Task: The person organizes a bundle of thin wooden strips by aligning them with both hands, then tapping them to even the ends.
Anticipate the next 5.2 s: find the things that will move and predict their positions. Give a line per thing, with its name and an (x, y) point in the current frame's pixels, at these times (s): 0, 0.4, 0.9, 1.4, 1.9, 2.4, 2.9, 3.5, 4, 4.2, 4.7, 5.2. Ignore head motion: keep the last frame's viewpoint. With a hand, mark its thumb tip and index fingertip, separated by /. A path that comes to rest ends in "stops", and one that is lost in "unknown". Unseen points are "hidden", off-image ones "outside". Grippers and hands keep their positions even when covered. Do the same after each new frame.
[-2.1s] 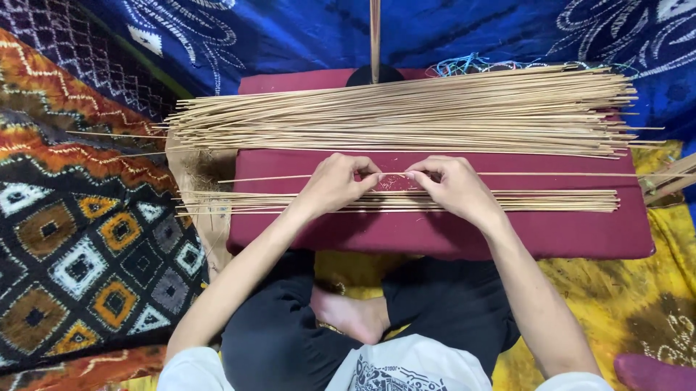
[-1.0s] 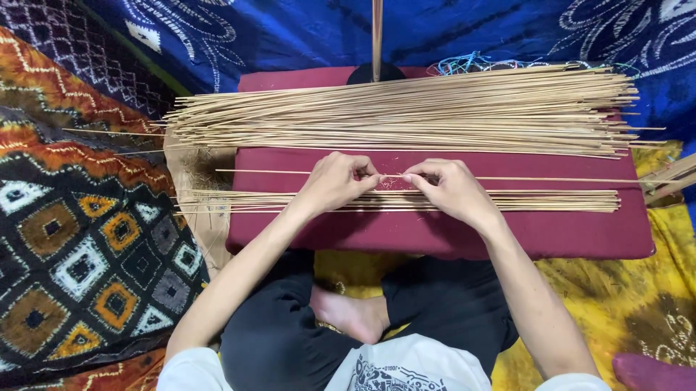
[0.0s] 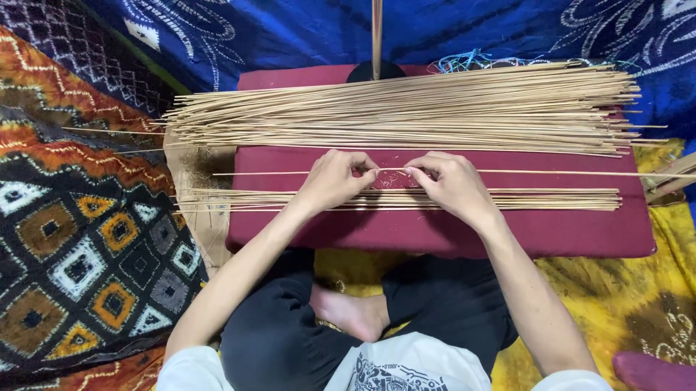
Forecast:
thin wooden strip: (459, 171) (460, 172) (460, 171) (457, 169) (453, 169) (453, 164) (450, 163) (446, 163) (443, 163) (444, 167) (471, 179) (496, 171)
left hand: (372, 176)/(375, 178) (373, 176)/(372, 178) (374, 176)/(371, 176) (376, 176)/(385, 173) (375, 176)/(374, 177) (374, 171)/(376, 173) (372, 170)/(378, 171) (371, 170)/(377, 178) (368, 172)/(369, 186) (366, 173)/(369, 183) (376, 183)/(377, 194) (372, 178)/(378, 180)
right hand: (413, 174)/(405, 171) (412, 176)/(403, 173) (409, 174)/(402, 171) (410, 174)/(403, 171) (406, 175)/(399, 172) (409, 171)/(401, 168) (408, 169)/(401, 167) (400, 170)/(391, 167) (397, 173)/(387, 168) (402, 175)/(393, 170) (405, 182)/(396, 181) (404, 179)/(396, 173)

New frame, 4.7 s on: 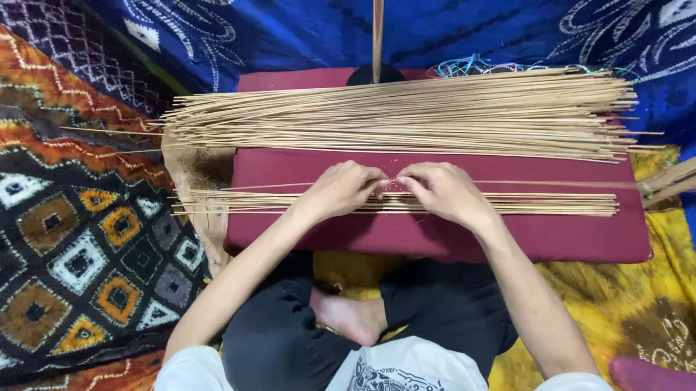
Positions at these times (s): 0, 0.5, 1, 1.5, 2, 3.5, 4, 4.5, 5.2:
thin wooden strip: (474, 181) (499, 174) (518, 182) (543, 186) (557, 188) (559, 190) (550, 188) (539, 187) (483, 174)
left hand: (380, 184)/(381, 195) (376, 179)/(382, 181) (374, 178)/(380, 180) (371, 177)/(379, 176) (361, 193)/(371, 193) (359, 163)/(368, 160) (359, 161)/(369, 158) (364, 169)/(370, 165) (389, 188)/(394, 183)
right hand: (409, 183)/(400, 183) (408, 181)/(400, 175) (410, 182)/(401, 176) (417, 180)/(409, 176) (399, 194)/(390, 194) (394, 170)/(382, 169) (408, 178)/(399, 175) (407, 180)/(395, 177) (403, 179)/(390, 176)

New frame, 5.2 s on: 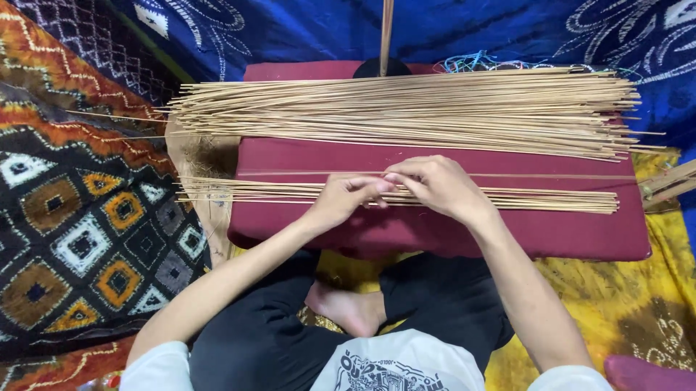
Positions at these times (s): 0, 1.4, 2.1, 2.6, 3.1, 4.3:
thin wooden strip: (478, 175) (410, 169) (388, 167) (375, 171) (362, 173) (287, 164)
left hand: (385, 188)/(390, 182) (381, 170)/(385, 161) (381, 168)/(387, 159) (389, 173)/(393, 165) (388, 174)/(393, 166) (386, 167)/(390, 159)
right hand: (400, 178)/(386, 176) (410, 175)/(398, 172) (415, 174)/(403, 169) (409, 176)/(398, 174) (422, 174)/(413, 170) (427, 173)/(419, 168)

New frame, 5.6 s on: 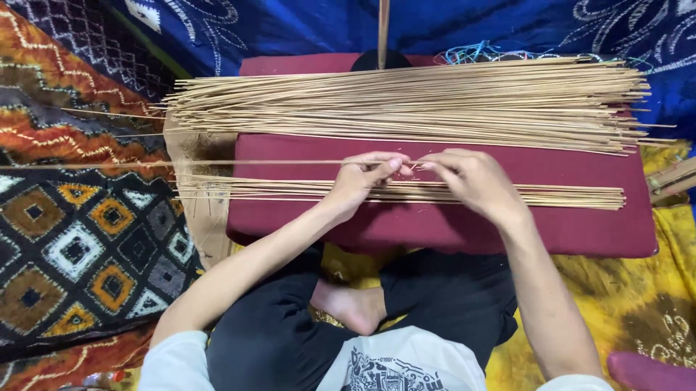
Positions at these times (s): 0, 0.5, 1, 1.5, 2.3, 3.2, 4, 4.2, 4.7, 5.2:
thin wooden strip: (223, 163) (196, 176) (187, 165) (169, 154) (155, 155) (179, 164) (271, 159) (319, 169) hidden hidden
left hand: (402, 169)/(408, 161) (404, 169)/(409, 162) (407, 165)/(413, 158) (413, 173)/(416, 164) (415, 169)/(419, 179) (390, 169)/(398, 166) (364, 163)/(369, 165) (382, 168)/(392, 171) (389, 201)/(391, 190) (380, 197)/(386, 184)
right hand: (422, 174)/(409, 170) (425, 175)/(413, 171) (442, 171)/(430, 167) (428, 174)/(422, 180) (429, 173)/(426, 178) (465, 152)/(457, 170) (481, 175)/(462, 157) (449, 175)/(434, 163) (459, 194)/(455, 190) (462, 200)/(454, 175)

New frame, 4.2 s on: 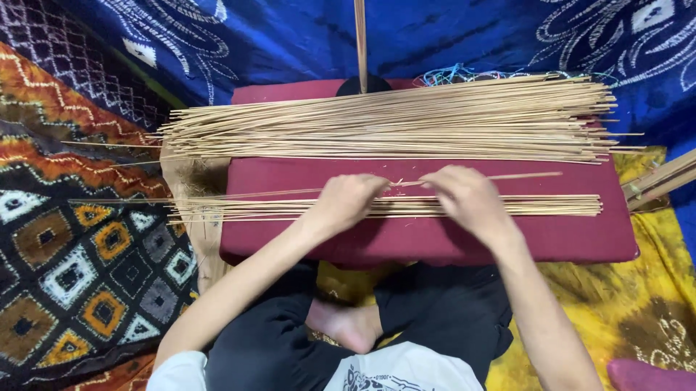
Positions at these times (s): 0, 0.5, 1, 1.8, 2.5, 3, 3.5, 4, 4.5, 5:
small bundle of wooden strips: (386, 207) (387, 208) (386, 203) (375, 200) (341, 209) (335, 205) (326, 205) (312, 204) (340, 191) (374, 194)
left hand: (375, 187)/(384, 190) (384, 218)/(385, 208) (375, 214)/(381, 202) (382, 204)/(377, 197) (404, 206)/(401, 201) (396, 202)/(392, 198) (393, 199)/(385, 190) (396, 202)/(392, 198) (402, 193)/(387, 193) (386, 195)/(370, 196)
right hand: (440, 192)/(424, 181) (450, 209)/(447, 206) (455, 215)/(446, 191) (455, 210)/(461, 197) (441, 197)/(443, 195) (451, 203)/(476, 167) (592, 171)/(545, 135) (461, 176)/(469, 155) (467, 179)/(480, 199) (473, 180)/(483, 208)

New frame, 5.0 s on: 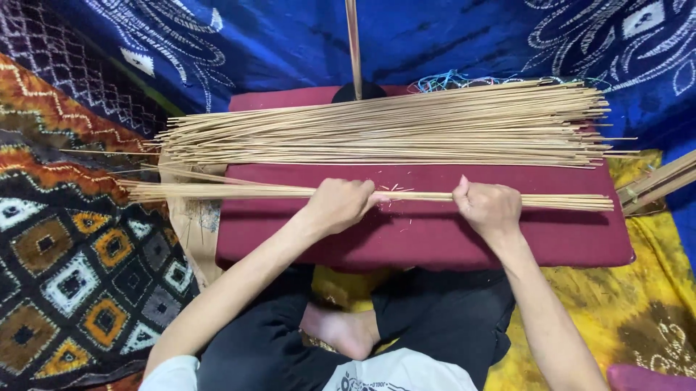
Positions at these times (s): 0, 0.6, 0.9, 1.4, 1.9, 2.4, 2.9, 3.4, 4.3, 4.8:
small bundle of wooden strips: (368, 194) (380, 209) (386, 208) (384, 213) (384, 214) stops
thin wooden strip: hidden hidden hidden hidden hidden hidden hidden hidden (367, 194) (327, 217)
left hand: (379, 195)/(364, 196) (364, 205)/(353, 212) (357, 213)/(355, 208) (350, 218)/(353, 210) (356, 218)/(357, 204) (368, 188)/(367, 172) (360, 165)/(365, 161) (360, 159)/(364, 157) (391, 198)/(399, 192) (378, 208)/(386, 207)
right hand: (465, 180)/(476, 208) (474, 188)/(483, 217) (474, 187)/(485, 217) (466, 194)/(481, 207) (463, 196)/(478, 206) (453, 183)/(459, 183) (422, 168)/(418, 163) (428, 158)/(420, 155) (411, 192)/(415, 188) (418, 204)/(421, 199)

